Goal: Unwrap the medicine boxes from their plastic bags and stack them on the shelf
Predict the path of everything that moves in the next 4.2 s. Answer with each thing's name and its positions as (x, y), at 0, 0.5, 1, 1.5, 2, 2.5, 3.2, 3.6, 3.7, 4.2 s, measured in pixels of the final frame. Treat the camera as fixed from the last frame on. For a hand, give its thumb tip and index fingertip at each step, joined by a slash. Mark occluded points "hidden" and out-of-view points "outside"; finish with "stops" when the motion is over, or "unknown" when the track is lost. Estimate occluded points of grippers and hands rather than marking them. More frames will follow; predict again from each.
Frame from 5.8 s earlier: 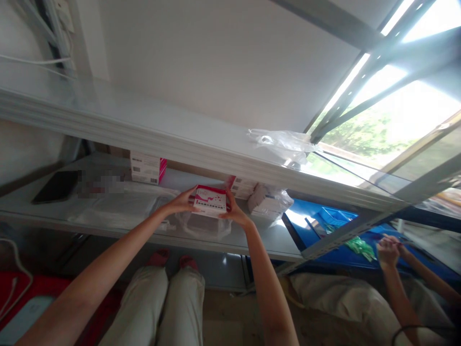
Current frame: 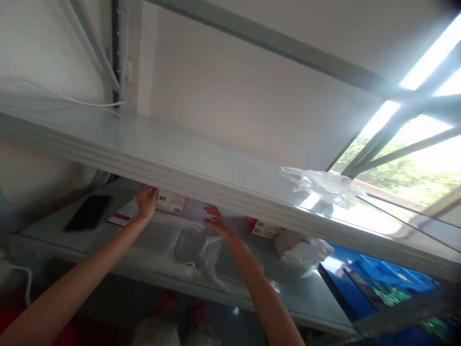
clear plastic bag: (218, 259) (218, 259) (235, 262) (238, 266) (235, 270) (244, 278) (242, 275) (249, 273) (251, 274) (278, 281)
left hand: (156, 188)/(158, 185) (182, 233)/(186, 234) (210, 253)/(211, 240) (223, 254)/(219, 237) (217, 265)/(216, 248) (231, 277)/(230, 265) (223, 271)/(220, 270) (218, 258)/(212, 260) (218, 258)/(212, 259) (232, 252)/(224, 247)
right hand: (205, 217)/(206, 210) (211, 263)/(208, 254) (230, 253)/(229, 241) (245, 263)/(243, 243) (248, 272)/(245, 250) (250, 277)/(249, 257) (251, 275)/(252, 255) (287, 269)/(282, 252) (292, 268)/(288, 253) (332, 272)/(327, 255)

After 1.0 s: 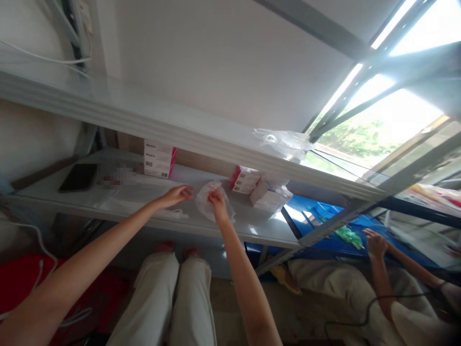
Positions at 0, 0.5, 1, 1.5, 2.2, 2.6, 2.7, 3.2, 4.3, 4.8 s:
clear plastic bag: (213, 201) (214, 201) (212, 204) (218, 207) (218, 208) (221, 205) (223, 205) (237, 202) (231, 216) (224, 209)
left hand: (194, 198)/(196, 191) (203, 195)/(201, 186) (200, 204)/(199, 195) (209, 210)/(210, 205) (206, 211)/(203, 211) (200, 200)/(196, 203) (200, 199)/(196, 202) (207, 188)/(202, 187) (209, 197)/(206, 207) (208, 194)/(205, 195)
right hand: (210, 196)/(209, 189) (220, 199)/(219, 187) (222, 205)/(221, 192) (223, 207)/(223, 196) (225, 207)/(227, 196) (250, 200)/(249, 192) (254, 199)/(253, 192) (279, 196)/(279, 188) (247, 201)/(249, 198) (258, 198)/(258, 196)

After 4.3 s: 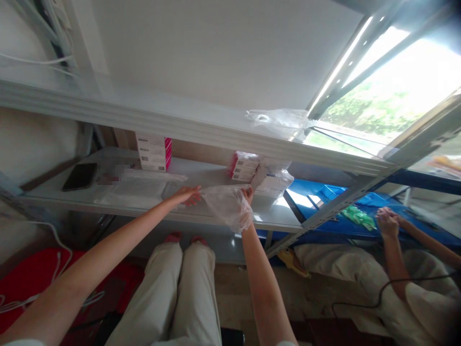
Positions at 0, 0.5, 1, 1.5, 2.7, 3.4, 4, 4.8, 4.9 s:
clear plastic bag: (227, 204) (220, 197) (219, 186) (210, 186) (212, 189) (216, 192) (210, 190) (205, 190) (204, 191)
left hand: (200, 185)/(199, 196) (197, 182)/(197, 184) (190, 172)/(190, 174) (189, 170)/(190, 174) (207, 194)/(203, 194) (205, 195)/(203, 197) (193, 186)/(188, 188) (190, 196)/(187, 197) (185, 197)/(183, 197)
right hand: (242, 188)/(245, 185) (252, 183)/(253, 182) (265, 179)/(264, 180) (246, 176)/(242, 177) (215, 201)/(219, 192) (215, 203)/(212, 206) (216, 204)/(212, 198) (216, 204)/(212, 199) (220, 204)/(218, 198)

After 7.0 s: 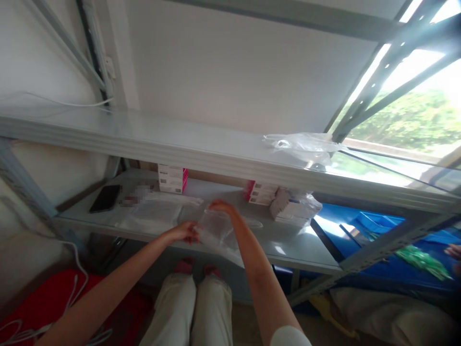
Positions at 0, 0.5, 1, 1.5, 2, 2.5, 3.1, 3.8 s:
clear plastic bag: (216, 231) (219, 229) (173, 218) (150, 218) (148, 219) (152, 218) (159, 219) (167, 217)
left hand: (202, 236)/(203, 232) (200, 232)/(200, 233) (144, 217)/(147, 223) (123, 221)/(127, 228) (116, 221)/(107, 225) (124, 224)/(124, 227) (146, 208)/(152, 199) (156, 214)/(157, 205)
right hand: (210, 203)/(212, 205) (214, 198)/(217, 201) (175, 184)/(177, 188) (146, 190)/(148, 193) (147, 192)/(147, 190) (147, 193)/(147, 191) (150, 201)/(151, 191) (174, 204)/(174, 197)

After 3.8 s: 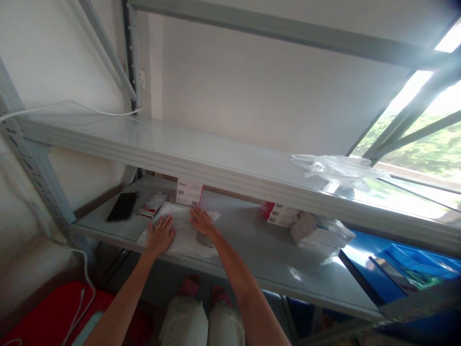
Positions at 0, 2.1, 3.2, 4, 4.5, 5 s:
clear plastic bag: (183, 233) (166, 228) stops
pink and white medicine boxes: hidden hidden hidden hidden (275, 230) (254, 241)
clear plastic bag: hidden hidden hidden hidden (265, 220) (248, 232)
left hand: (173, 229)/(174, 218) (176, 237)/(184, 226) unknown
right hand: (191, 219)/(191, 210) (227, 243)/(226, 232) unknown

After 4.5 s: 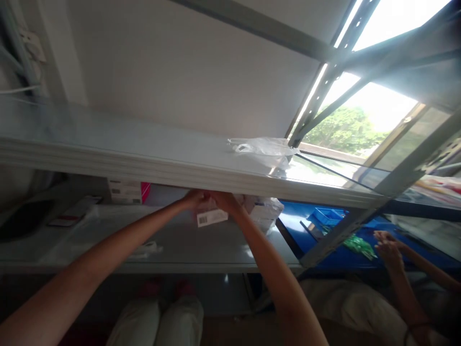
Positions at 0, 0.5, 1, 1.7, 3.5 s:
pink and white medicine boxes: (211, 213) (191, 229) (191, 230) (191, 230) (195, 226)
clear plastic bag: (209, 206) (184, 225) (180, 228) (181, 242) (185, 242)
left hand: (207, 200)/(209, 199) (179, 222)/(183, 219) (160, 210)/(163, 203) (170, 262)/(183, 266) (175, 223)/(182, 219)
right hand: (211, 193)/(210, 193) (210, 218)/(207, 218) (233, 222)/(237, 214) (206, 235)/(205, 226) (207, 212)/(203, 218)

